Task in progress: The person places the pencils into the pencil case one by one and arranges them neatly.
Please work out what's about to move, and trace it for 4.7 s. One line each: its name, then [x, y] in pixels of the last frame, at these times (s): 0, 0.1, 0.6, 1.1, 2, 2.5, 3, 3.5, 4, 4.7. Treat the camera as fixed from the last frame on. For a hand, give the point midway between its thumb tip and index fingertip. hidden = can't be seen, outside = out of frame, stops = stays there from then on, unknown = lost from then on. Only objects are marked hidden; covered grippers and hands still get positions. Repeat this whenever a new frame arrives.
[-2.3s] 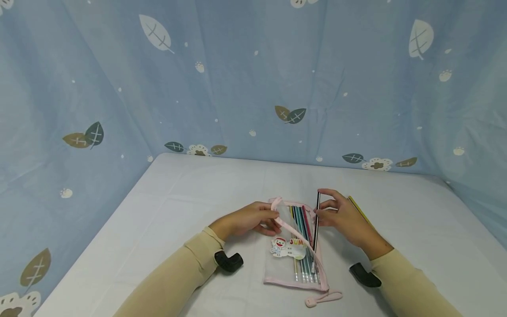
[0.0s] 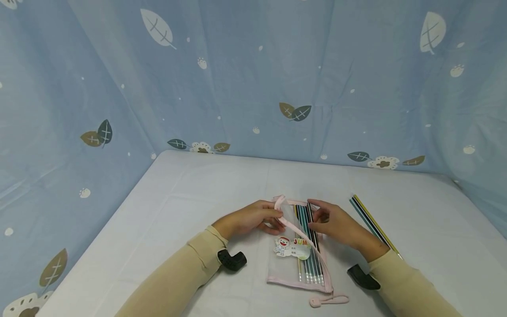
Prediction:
right hand: [307, 215] [307, 215] [306, 219] [308, 217] [335, 204] [343, 203] [348, 203] [350, 204] [350, 212] [348, 205]

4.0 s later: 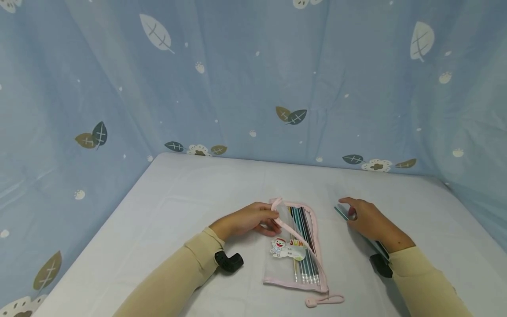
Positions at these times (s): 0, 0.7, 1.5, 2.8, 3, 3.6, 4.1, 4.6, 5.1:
teal pencil: [360, 232] [361, 231] [359, 229] [352, 220] [351, 217] [339, 219] [335, 221] [337, 231] [333, 238]
right hand: [344, 213] [342, 206] [341, 195] [344, 186] [345, 184] [341, 183] [335, 185] [331, 188] [325, 193]

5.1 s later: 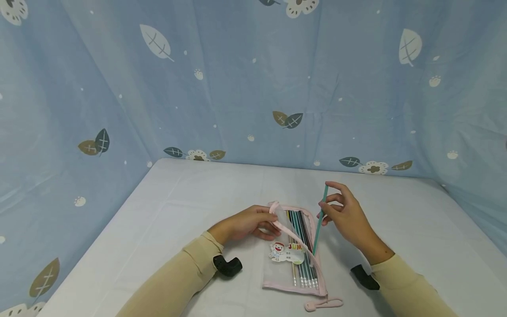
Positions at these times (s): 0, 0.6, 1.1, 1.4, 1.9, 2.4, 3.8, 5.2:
teal pencil: [318, 225] [310, 230] [308, 236] [307, 239] [306, 240] [305, 242] [304, 244] [304, 247]
right hand: [322, 194] [309, 199] [301, 205] [299, 208] [297, 210] [295, 211] [294, 217] [329, 205]

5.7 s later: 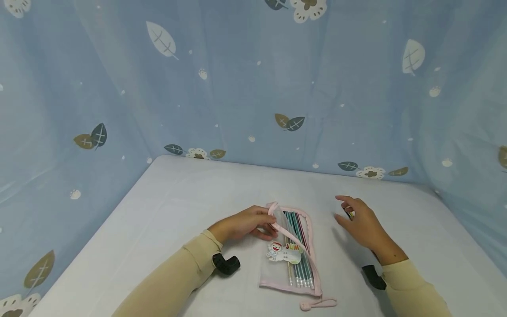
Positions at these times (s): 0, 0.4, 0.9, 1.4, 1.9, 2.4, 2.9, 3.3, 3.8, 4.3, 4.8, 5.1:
yellow pencil: [352, 212] [352, 212] [352, 212] [352, 212] [372, 229] [374, 229] [378, 229] [374, 227] [362, 225] [350, 226] [338, 228] [338, 226]
right hand: [336, 208] [345, 211] [354, 215] [357, 218] [357, 219] [359, 216] [363, 201] [363, 193] [350, 192] [343, 192] [328, 199] [325, 199]

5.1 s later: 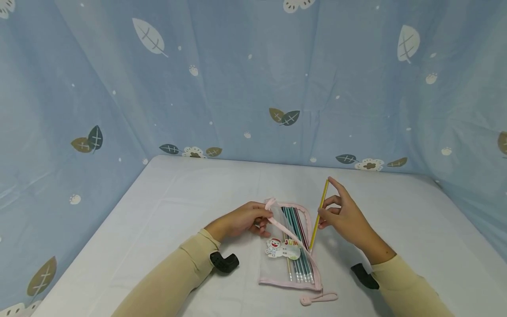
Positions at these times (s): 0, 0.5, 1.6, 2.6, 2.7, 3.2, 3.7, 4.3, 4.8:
yellow pencil: [318, 217] [313, 221] [302, 229] [299, 236] [299, 236] [300, 241] stops
right hand: [323, 194] [317, 195] [299, 202] [292, 210] [292, 211] [291, 216] [290, 216] [300, 209] [316, 200]

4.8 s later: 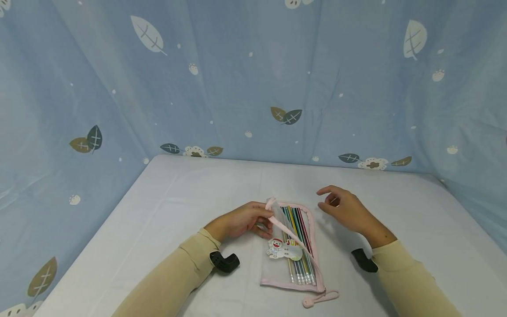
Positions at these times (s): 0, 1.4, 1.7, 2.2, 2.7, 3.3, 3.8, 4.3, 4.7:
right hand: [318, 201] [340, 200] [345, 202] [350, 204] [352, 205] [350, 205] [347, 198] [347, 188] [349, 185]

